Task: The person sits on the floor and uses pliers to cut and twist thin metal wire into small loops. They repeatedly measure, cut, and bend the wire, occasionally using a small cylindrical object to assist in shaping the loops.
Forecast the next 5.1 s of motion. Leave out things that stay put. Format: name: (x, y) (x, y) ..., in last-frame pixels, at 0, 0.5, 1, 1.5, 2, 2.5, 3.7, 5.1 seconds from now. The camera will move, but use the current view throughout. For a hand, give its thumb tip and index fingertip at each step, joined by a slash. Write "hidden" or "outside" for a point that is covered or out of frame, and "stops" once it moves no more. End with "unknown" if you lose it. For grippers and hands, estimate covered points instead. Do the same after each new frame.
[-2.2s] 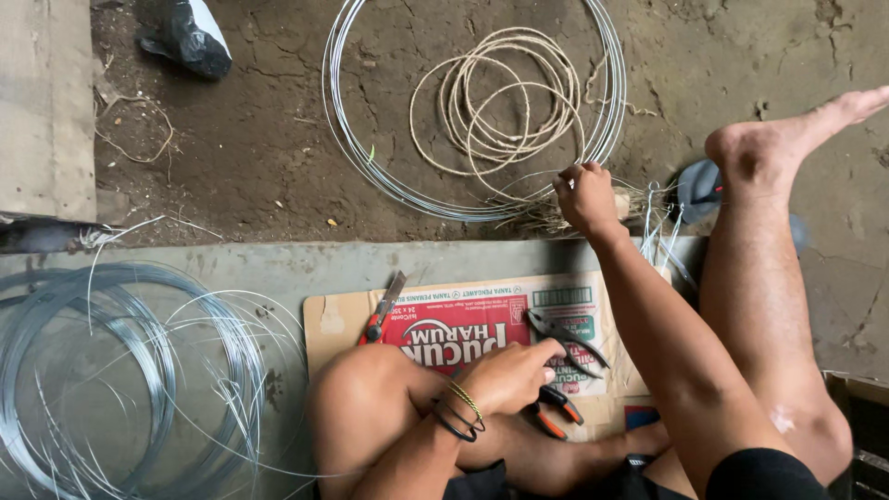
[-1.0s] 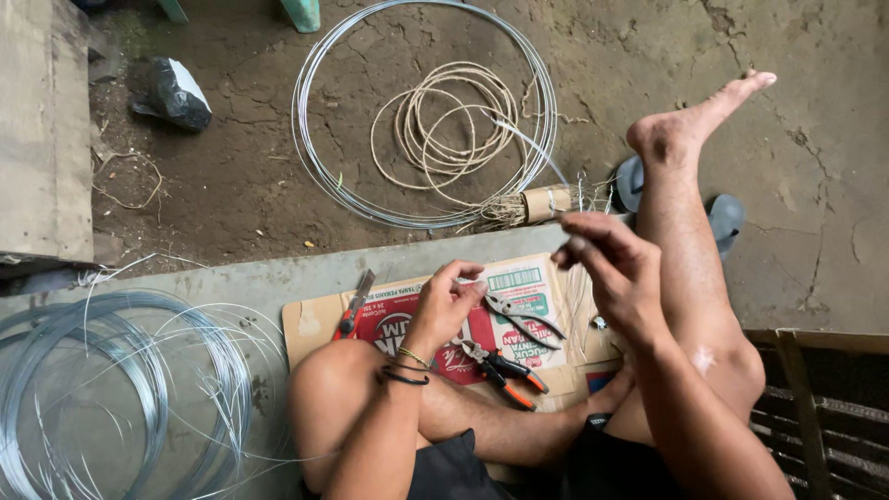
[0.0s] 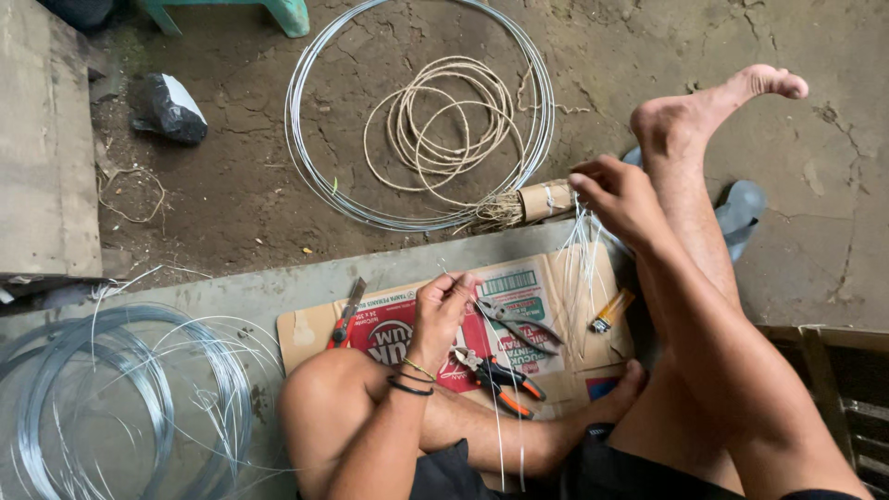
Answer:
thin folded wire with two long tails: (503, 378) (491, 361) (493, 376) (493, 384) (489, 385) (489, 386) (533, 391) (435, 308)
thin wire piece with hooked end: hidden hidden (596, 102) (646, 198) (619, 283) (620, 283) (614, 294) (614, 294)
left hand: (469, 280)/(480, 285) (478, 281)/(489, 287) (481, 285)/(491, 291) (482, 284)/(490, 290) (482, 289)/(491, 294) (483, 291)/(491, 294) (478, 297)/(481, 292) (337, 236)/(339, 226)
right hand: (576, 181)/(574, 176) (563, 198)/(567, 199) (589, 125)/(591, 115) (631, 234)/(628, 205) (567, 287)/(584, 266) (557, 302)/(578, 266) (505, 336)/(502, 336) (528, 314)/(527, 318)

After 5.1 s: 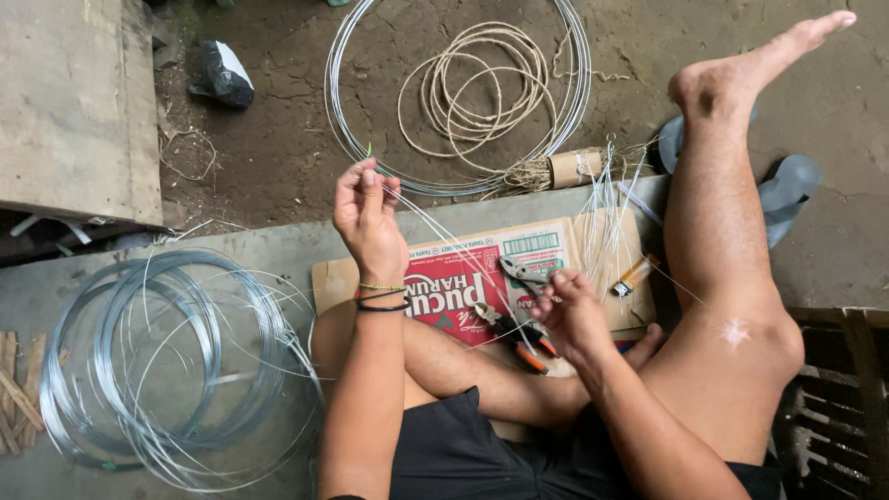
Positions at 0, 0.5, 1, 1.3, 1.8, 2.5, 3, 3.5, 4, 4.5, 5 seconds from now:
thin folded wire with two long tails: (465, 257) (507, 355) (495, 352) (493, 355) (488, 353) (493, 355) (522, 358) (561, 350) (569, 352) (555, 366) (577, 366)
left hand: (376, 179)/(378, 169) (519, 250)/(521, 240) (518, 253)/(521, 244) (518, 253)/(522, 245) (522, 258)/(523, 243) (528, 264)/(530, 250) (529, 263)/(525, 253) (522, 261)/(515, 259) (520, 265)/(510, 266) (528, 265)/(523, 268) (531, 258)/(536, 256)
right hand: (558, 272)/(556, 276) (566, 261)/(561, 248) (561, 265)/(555, 250) (559, 265)/(554, 251) (559, 267)/(552, 253) (553, 268)/(546, 255) (543, 270)/(541, 264) (527, 282)/(526, 276) (529, 292)/(525, 289) (534, 271)/(532, 273) (554, 265)/(560, 276)

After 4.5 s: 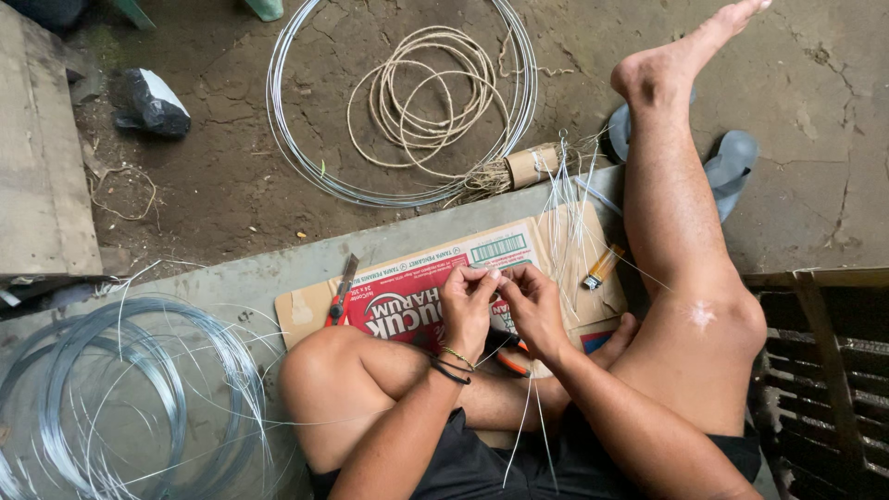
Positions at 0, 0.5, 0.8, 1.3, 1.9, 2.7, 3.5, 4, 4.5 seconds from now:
thin folded wire with two long tails: (532, 372) (554, 370) (559, 368) (556, 377) (536, 384) (536, 386) (544, 384) (559, 378) (551, 384)
left hand: (494, 273)/(490, 277) (496, 266)/(501, 263) (500, 277)/(505, 262) (507, 274)/(501, 266) (502, 268)/(498, 262) (506, 270)/(500, 265) (499, 268)/(501, 259) (502, 290)/(505, 281) (503, 280)/(501, 283)
right hand: (501, 278)/(499, 280) (520, 271)/(527, 281) (515, 277)/(515, 283) (515, 278)/(517, 288) (508, 283)/(509, 284) (511, 283)/(514, 286) (506, 290)/(508, 291) (517, 290)/(519, 292) (508, 288)/(512, 292)

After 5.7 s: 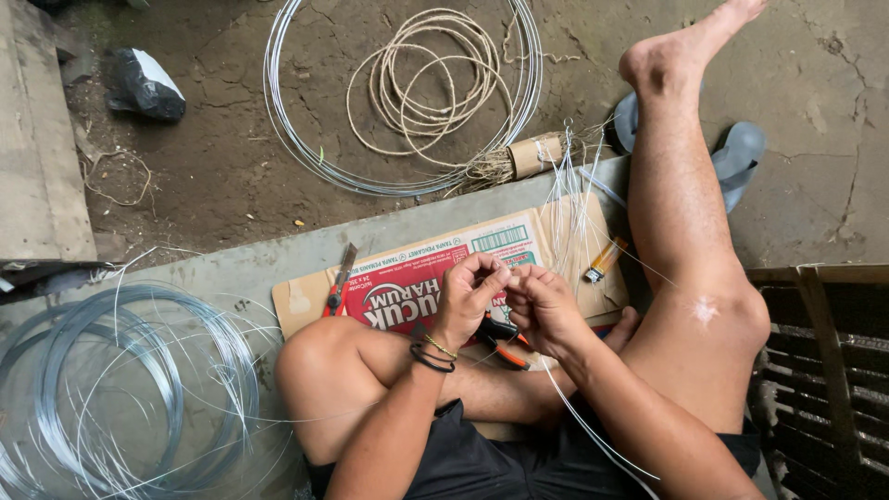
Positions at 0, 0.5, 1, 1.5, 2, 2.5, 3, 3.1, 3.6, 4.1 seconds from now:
thin folded wire with two long tails: (551, 378) (534, 377) (533, 339) (420, 321) (517, 332) (555, 375) (572, 363) (590, 360) (580, 239) (563, 259)
dark-handled metal pliers: hidden hidden (485, 283) (485, 283) (492, 295) (527, 302) (503, 415) (486, 399) (492, 302) (494, 314)
left hand: (506, 272)/(502, 275) (499, 268)/(497, 276) (456, 282)/(458, 286) (291, 320)/(295, 316) (403, 336)/(400, 332) (421, 358)/(419, 351) (428, 363)/(415, 367) (437, 349)/(425, 353) (458, 289)/(448, 294) (466, 284)/(463, 284)
right hand: (513, 277)/(519, 283) (505, 280)/(507, 282) (484, 298)/(480, 288) (513, 291)/(516, 281) (493, 308)/(501, 280) (511, 294)/(515, 282) (492, 427)/(480, 396) (479, 408)/(472, 378) (484, 306)/(488, 289) (486, 320)/(489, 298)

